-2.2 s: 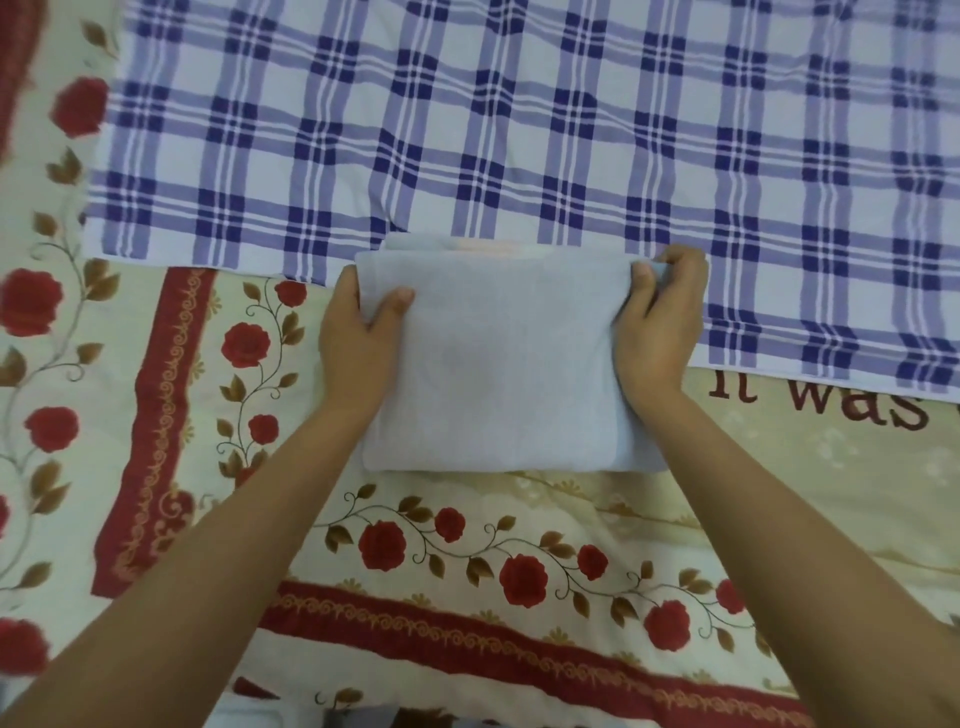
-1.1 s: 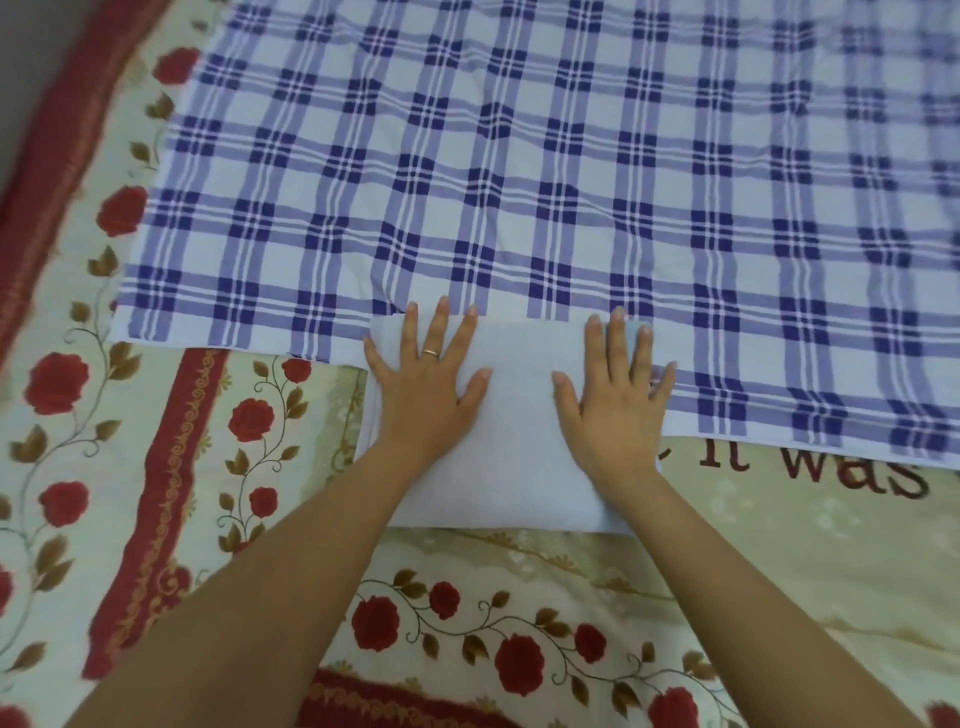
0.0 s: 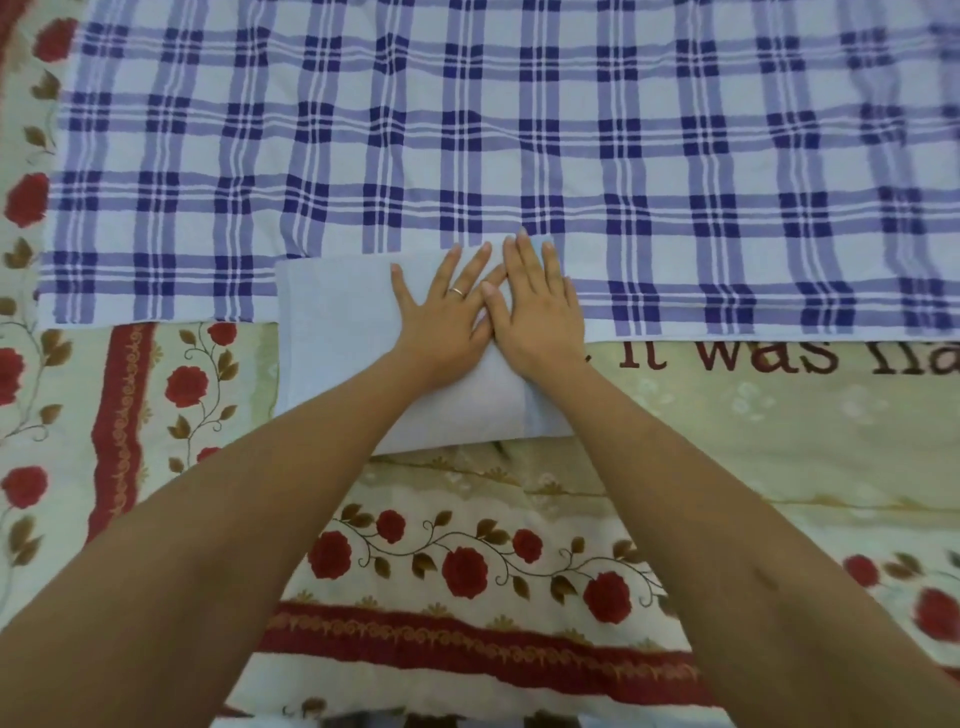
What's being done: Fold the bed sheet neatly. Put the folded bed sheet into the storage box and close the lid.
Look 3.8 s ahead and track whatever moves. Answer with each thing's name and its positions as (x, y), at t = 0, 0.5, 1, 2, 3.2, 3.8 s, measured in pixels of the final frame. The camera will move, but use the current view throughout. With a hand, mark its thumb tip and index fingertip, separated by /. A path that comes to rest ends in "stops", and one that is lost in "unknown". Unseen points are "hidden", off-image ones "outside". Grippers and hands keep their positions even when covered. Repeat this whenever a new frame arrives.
light blue folded bed sheet: (425, 345) (417, 359) (327, 460) (78, 610) stops
left hand: (493, 305)/(502, 256) (341, 401)/(271, 388) (222, 474)/(208, 454) outside outside outside
right hand: (491, 287)/(514, 239) (487, 337)/(557, 315) (448, 417)/(496, 407) outside outside outside

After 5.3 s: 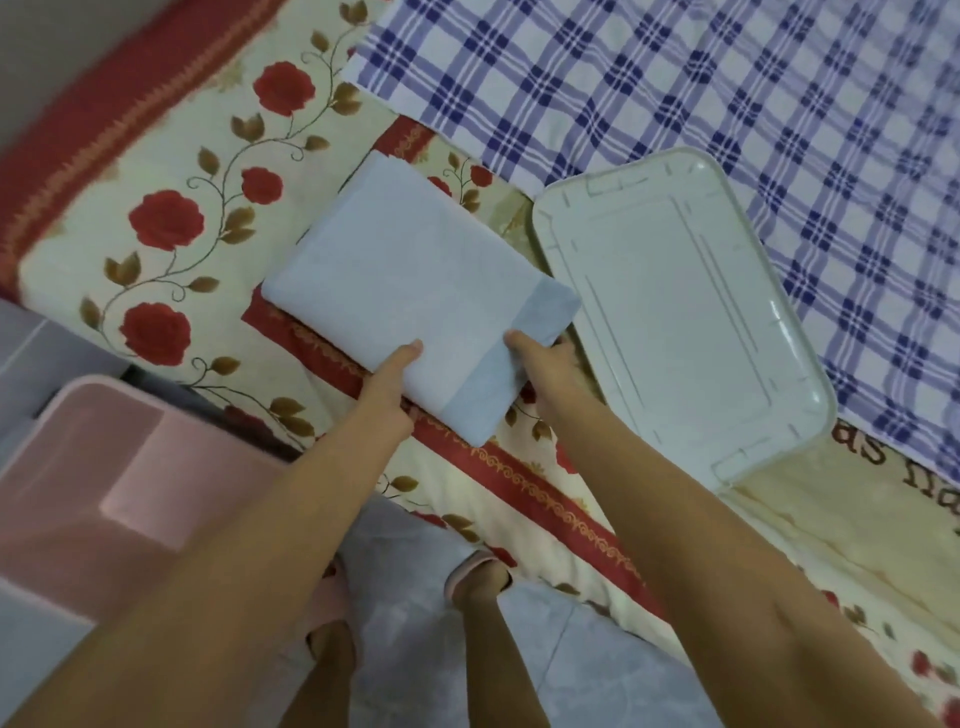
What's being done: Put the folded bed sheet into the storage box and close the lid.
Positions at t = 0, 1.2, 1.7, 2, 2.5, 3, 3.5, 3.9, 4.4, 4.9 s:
light blue folded bed sheet: (420, 296) (155, 530) (203, 512) (208, 505) (203, 498) (203, 498) (203, 498) (203, 498) (203, 498) hidden
white plastic box lid: (682, 315) (682, 315) (682, 315) (682, 315) (682, 315) (682, 315) (672, 302) (493, 304) (17, 392) (119, 565)
left hand: (431, 342)/(423, 346) (140, 565)/(140, 574) (217, 564)/(187, 571) (268, 566)/(274, 531) (234, 551)/(246, 538) (320, 416)/(339, 404) (429, 424)/(447, 417) (358, 415)/(357, 389) (73, 500)/(77, 504) outside/(16, 712)
right hand: (507, 334)/(537, 334) (226, 516)/(241, 493) (284, 506)/(295, 479) (287, 531)/(274, 513) (279, 517)/(264, 522) (489, 379)/(512, 333) (614, 384)/(605, 334) (458, 411)/(446, 336) outside (27, 470)/(27, 471)

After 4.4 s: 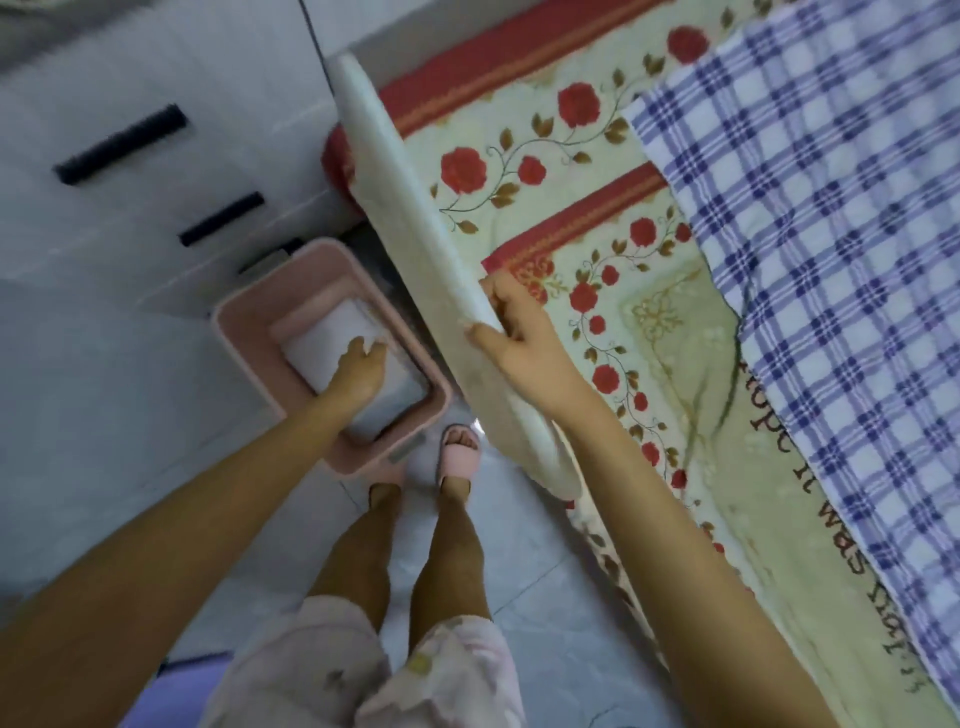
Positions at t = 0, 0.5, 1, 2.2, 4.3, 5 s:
white plastic box lid: (442, 285) (317, 382) (298, 356) (311, 356) (299, 355) (299, 358)
left hand: (377, 339)/(358, 338) (269, 400)/(261, 440) (267, 395)/(245, 404) (314, 396)/(269, 424) (344, 402)/(259, 392) (324, 388)/(241, 353)
right hand: (468, 324)/(475, 318) (375, 314)/(367, 312) (353, 317)/(358, 300) (388, 344)/(424, 331) (373, 363)/(392, 333) (268, 291)/(255, 251)

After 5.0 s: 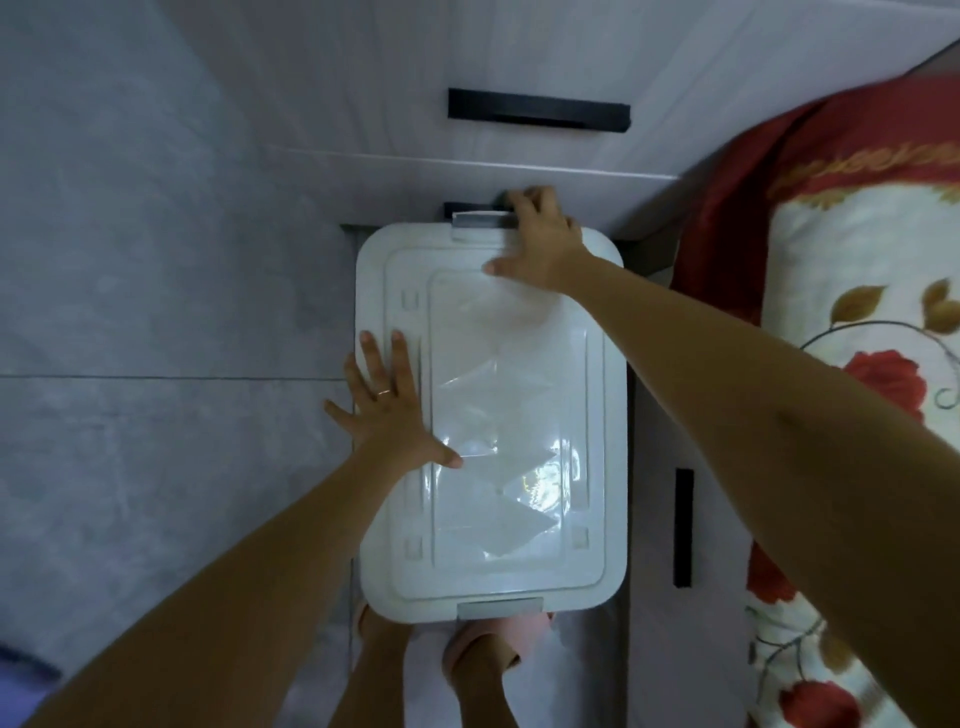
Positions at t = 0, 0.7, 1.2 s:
right hand: (486, 263)/(507, 195) (467, 241)/(462, 206) (468, 238)/(463, 203)

